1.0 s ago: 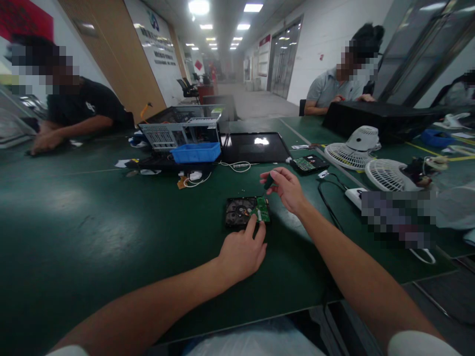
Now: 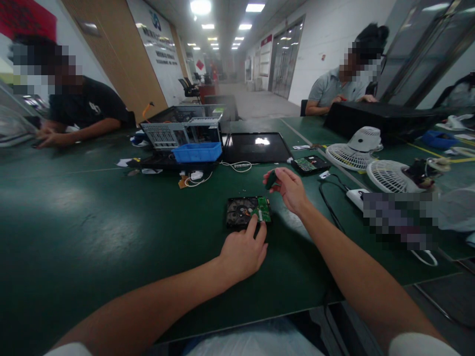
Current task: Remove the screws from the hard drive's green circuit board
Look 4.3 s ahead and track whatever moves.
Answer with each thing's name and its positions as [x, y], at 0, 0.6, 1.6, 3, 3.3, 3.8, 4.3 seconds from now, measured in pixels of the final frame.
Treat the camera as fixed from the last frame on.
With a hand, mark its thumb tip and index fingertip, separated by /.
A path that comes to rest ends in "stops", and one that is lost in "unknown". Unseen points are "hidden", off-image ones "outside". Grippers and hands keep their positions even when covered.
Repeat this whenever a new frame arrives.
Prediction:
dark green-handled screwdriver: [270, 181] [270, 182] [288, 185] [290, 185] [294, 184] [276, 197] [278, 198]
left hand: [264, 245]/[264, 223] [265, 245]/[265, 223] [235, 185]/[234, 186] [244, 184]/[245, 186] [250, 181]/[249, 183] [259, 182]/[257, 184] [259, 181]/[260, 183]
right hand: [277, 169]/[271, 173] [275, 171]/[272, 176] [287, 167]/[283, 176] [280, 173]/[283, 173] [288, 169]/[290, 167] [259, 184]/[261, 185] [262, 183]/[260, 184]

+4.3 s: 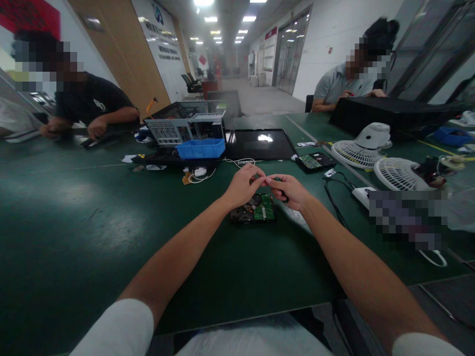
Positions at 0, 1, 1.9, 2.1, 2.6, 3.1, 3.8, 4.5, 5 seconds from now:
dark green-handled screwdriver: [283, 196] [288, 197] [279, 201] [279, 201] [283, 189] [290, 187] [290, 179] [287, 180] [285, 179]
left hand: [264, 178]/[264, 180] [268, 183]/[267, 185] [256, 226]/[262, 204] [256, 226]/[262, 204] [256, 226]/[262, 204] [263, 224]/[262, 199] [260, 222]/[263, 201] stops
right hand: [267, 180]/[265, 181] [271, 184]/[270, 186] [271, 210]/[271, 211] [271, 210]/[270, 210] [270, 193]/[273, 195] [280, 173]/[281, 169] [293, 161]/[294, 171] [287, 163]/[287, 174] [288, 165]/[284, 176]

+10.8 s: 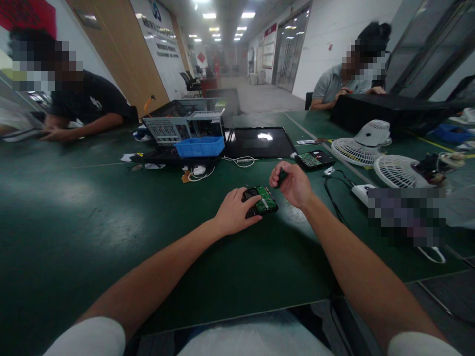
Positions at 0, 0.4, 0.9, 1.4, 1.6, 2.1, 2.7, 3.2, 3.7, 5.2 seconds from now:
right hand: [283, 166]/[280, 173] [279, 166]/[279, 174] [281, 167]/[282, 179] [281, 162]/[272, 175] [284, 163]/[275, 175] [281, 166]/[280, 177] [281, 165]/[274, 176] [286, 157]/[278, 173] [285, 160]/[275, 172] [285, 164]/[276, 173]

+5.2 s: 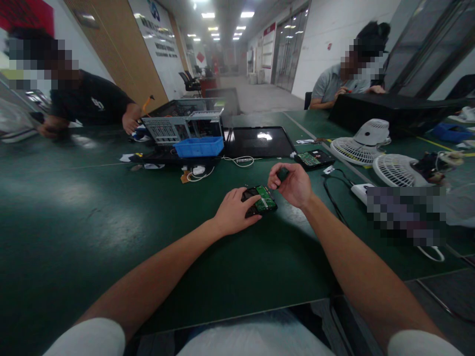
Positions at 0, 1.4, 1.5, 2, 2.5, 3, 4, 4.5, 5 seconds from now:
hard drive with green circuit board: hidden [257, 201] [256, 201] [257, 202] [258, 201] [259, 200] [258, 199] [262, 208] [264, 209]
dark green-handled screwdriver: [281, 176] [272, 182] [272, 182] [274, 186] [277, 178] [277, 175] stops
right hand: [285, 163]/[276, 173] [270, 169]/[262, 171] [271, 171]/[264, 172] [277, 184]/[270, 183] [280, 173]/[275, 173] [283, 169]/[276, 167] [281, 166]/[274, 164] [276, 167]/[276, 166] [274, 165]/[274, 165]

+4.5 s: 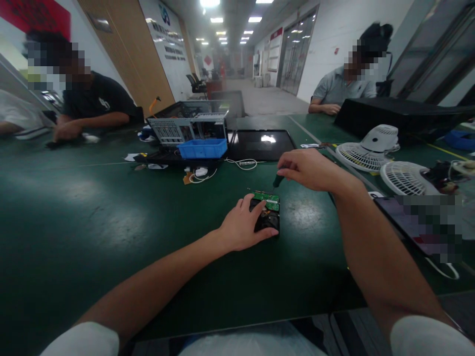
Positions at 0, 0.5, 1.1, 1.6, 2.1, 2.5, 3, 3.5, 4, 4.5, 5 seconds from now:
hard drive with green circuit board: [264, 214] [266, 214] [273, 213] stops
left hand: [275, 231]/[266, 200] [250, 238]/[269, 200] [267, 237]/[269, 199] [262, 217]/[265, 199] [248, 201]/[255, 197] stops
right hand: [279, 172]/[280, 171] [278, 169]/[278, 169] [275, 167]/[279, 168] [277, 167]/[270, 163] [276, 166]/[278, 164] [273, 165]/[274, 166] [275, 166]/[274, 164] [273, 166]/[273, 167] [275, 167]/[275, 165] [272, 165]/[276, 169] [275, 165]/[273, 163]

